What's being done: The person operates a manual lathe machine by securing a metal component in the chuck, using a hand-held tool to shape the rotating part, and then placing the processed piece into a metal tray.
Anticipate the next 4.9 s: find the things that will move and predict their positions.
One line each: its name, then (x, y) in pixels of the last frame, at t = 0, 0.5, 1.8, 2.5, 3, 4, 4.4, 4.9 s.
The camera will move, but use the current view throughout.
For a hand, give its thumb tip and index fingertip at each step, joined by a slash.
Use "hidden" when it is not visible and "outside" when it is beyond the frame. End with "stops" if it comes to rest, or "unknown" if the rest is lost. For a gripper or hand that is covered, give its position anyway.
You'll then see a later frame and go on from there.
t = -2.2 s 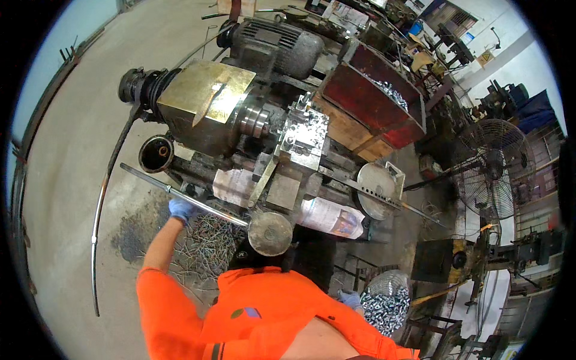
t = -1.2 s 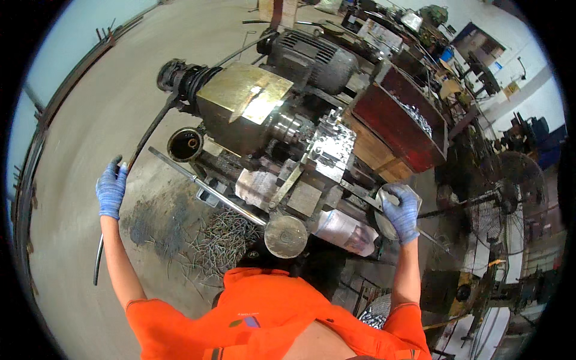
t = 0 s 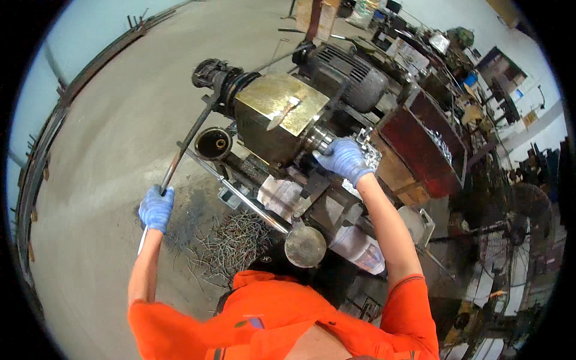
long curved steel lever: (167, 180) (181, 172) (179, 166) stops
wooden-handled brush: (284, 112) (284, 112) (332, 155) (290, 102) (285, 106) stops
small metal fitting: (331, 150) (333, 146) (410, 242) (415, 269) (416, 298) hidden hidden hidden
left hand: (171, 190)/(161, 195) (182, 182)/(170, 174) (321, 161)/(324, 153) (278, 114)/(280, 104) (264, 132)/(260, 118) (258, 166)/(254, 166) (264, 169)/(261, 167) (270, 170)/(267, 166)
right hand: (316, 155)/(329, 157) (325, 149)/(341, 152) (403, 239)/(407, 234) (408, 262)/(412, 260) (413, 292)/(414, 293) (377, 331)/(380, 334) (371, 331)/(374, 330) (397, 319)/(392, 322)

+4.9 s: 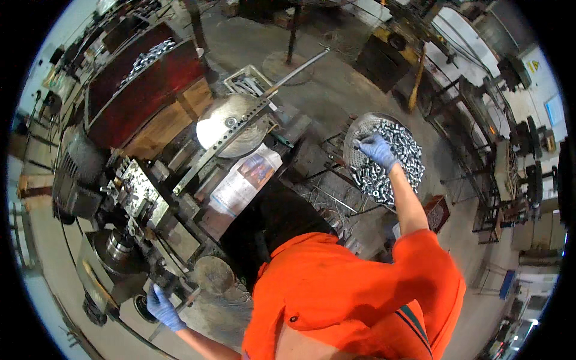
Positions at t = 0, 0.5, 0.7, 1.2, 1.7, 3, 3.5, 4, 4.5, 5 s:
long curved steel lever: (148, 344) (148, 344) (148, 344) (148, 344) (148, 344) outside outside stops
steel feed lever on disc: (300, 68) (300, 68) (300, 68) (300, 68) (300, 68) (300, 68) (300, 68) (298, 69) (323, 73) (343, 111)
lathe carriage with shiny tool block: (140, 194) (140, 194) (140, 194) (140, 194) (140, 194) (140, 194) (140, 194) (140, 194) (149, 190) (150, 187)
small metal fitting: (358, 143) (202, 233) (191, 239) (172, 257) (131, 226) stops
left hand: (156, 286)/(155, 282) (201, 240)/(201, 229) (192, 243)/(196, 237) (167, 263)/(177, 262) (156, 339)/(149, 334) outside (187, 311)/(185, 312) (187, 299)/(185, 300) (162, 333)/(167, 331) (156, 322)/(158, 321)
right hand: (355, 143)/(358, 147) (222, 261)/(202, 250) (211, 271)/(195, 260) (191, 281)/(173, 272) (142, 248)/(138, 226) (138, 251)/(138, 227) (138, 207)/(142, 193) (279, 85)/(280, 75) (310, 85)/(318, 78) (383, 130)/(389, 125)

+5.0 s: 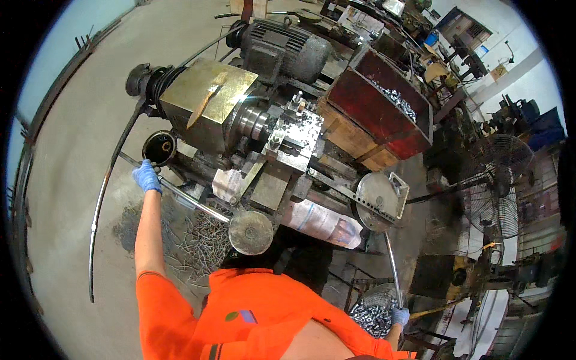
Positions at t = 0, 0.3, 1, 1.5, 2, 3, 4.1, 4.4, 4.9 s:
right hand: (396, 307)/(401, 310) (394, 309)/(401, 312) (391, 308)/(400, 309) (390, 309)/(399, 313) (389, 313)/(396, 317) (386, 315)/(393, 319) (384, 317)/(391, 321) stops

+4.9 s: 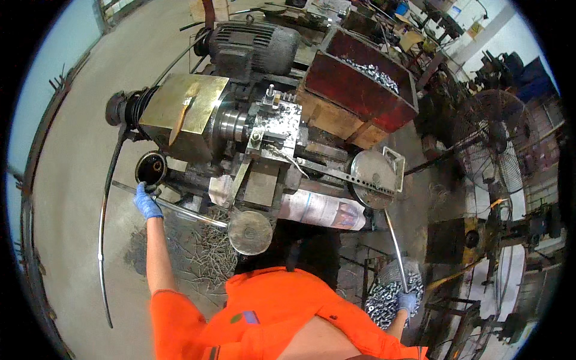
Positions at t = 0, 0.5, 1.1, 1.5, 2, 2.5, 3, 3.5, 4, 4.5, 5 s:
long curved steel lever: (104, 202) (104, 202) (104, 202) (104, 202) (104, 202) (104, 202) (104, 202) (104, 202) (104, 202) (111, 205) (124, 209)
steel feed lever on disc: (397, 252) (396, 257) (395, 256) (415, 232) (423, 196) (428, 209) stops
curled metal shaving: (292, 160) (292, 160) (292, 160) (292, 160) (292, 160) (294, 161) (348, 280) hidden hidden hidden hidden
left hand: (141, 182)/(146, 182) (139, 184)/(144, 183) (138, 185)/(143, 185) (139, 187)/(145, 187) (143, 184)/(150, 189) (158, 193)/(161, 195) (173, 200)/(170, 197) (192, 208)/(187, 207) (164, 215)/(159, 208) (110, 218)/(108, 227) (132, 228)/(124, 231)
right hand: (402, 291)/(409, 296) (400, 291)/(405, 297) (393, 273)/(402, 273) (415, 227)/(418, 231) (402, 199)/(415, 188) (305, 194)/(309, 179) (346, 278)/(352, 280) (350, 267)/(354, 267) (343, 182)/(349, 177) (226, 134)/(246, 127) (225, 139)/(242, 131)

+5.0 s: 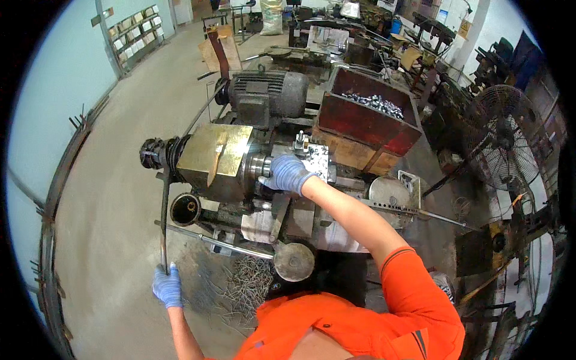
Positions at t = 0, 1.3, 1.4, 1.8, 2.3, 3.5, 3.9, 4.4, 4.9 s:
wooden-handled brush: (217, 157) (277, 176) (278, 177) (227, 165) (216, 159) stops
small metal fitting: (273, 168) (388, 207) (391, 210) (402, 222) (447, 257) hidden hidden hidden hidden
small metal fitting: hidden hidden hidden hidden hidden (408, 296) (410, 260) (340, 221) (323, 214)
left hand: (172, 265)/(163, 268) (276, 189)/(274, 180) (275, 190)/(274, 182) (227, 180)/(223, 171) (195, 202)/(192, 194) (244, 227)/(240, 235) (270, 209)/(270, 210) (347, 224)/(349, 211) (317, 209)/(326, 199)
right hand: (262, 181)/(275, 173) (380, 210)/(382, 199) (383, 212)/(385, 201) (394, 223)/(396, 214) (441, 252)/(444, 253) (412, 291)/(418, 294) (412, 263)/(415, 259) (343, 256)/(343, 237) (319, 243)/(318, 229)

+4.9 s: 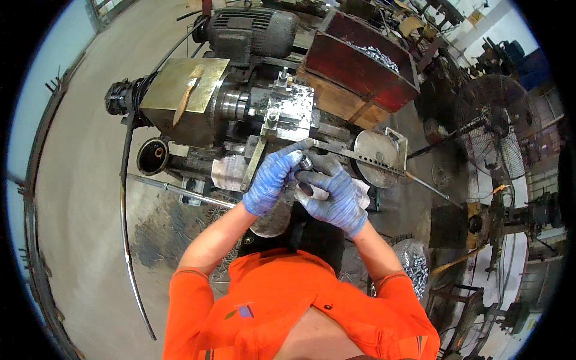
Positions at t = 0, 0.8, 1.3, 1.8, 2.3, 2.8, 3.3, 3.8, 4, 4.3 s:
long curved steel lever: (122, 205) (124, 213) (124, 211) (112, 219) (89, 194) (107, 202) stops
steel feed lever on disc: (433, 189) (433, 189) (433, 189) (433, 189) (433, 189) (433, 189) (432, 191) (420, 221) (411, 227) (409, 228)
small metal fitting: (305, 163) (264, 112) (260, 111) (266, 109) (266, 108) (259, 110) stops
left hand: (299, 155)/(310, 145) (128, 221)/(123, 216) (133, 221)/(128, 221) (118, 244)/(112, 242) (101, 209)/(96, 206) (185, 196)/(180, 194) (145, 190)/(147, 191) (141, 170)/(146, 176) stops
right hand: (299, 195)/(299, 178) (246, 125)/(265, 119) (246, 128)/(259, 121) (244, 125)/(262, 116) (251, 118)/(261, 111) (382, 157)/(386, 153) (423, 192)/(430, 186) (419, 229)/(425, 229) (419, 263)/(423, 265) (417, 265)/(421, 268)

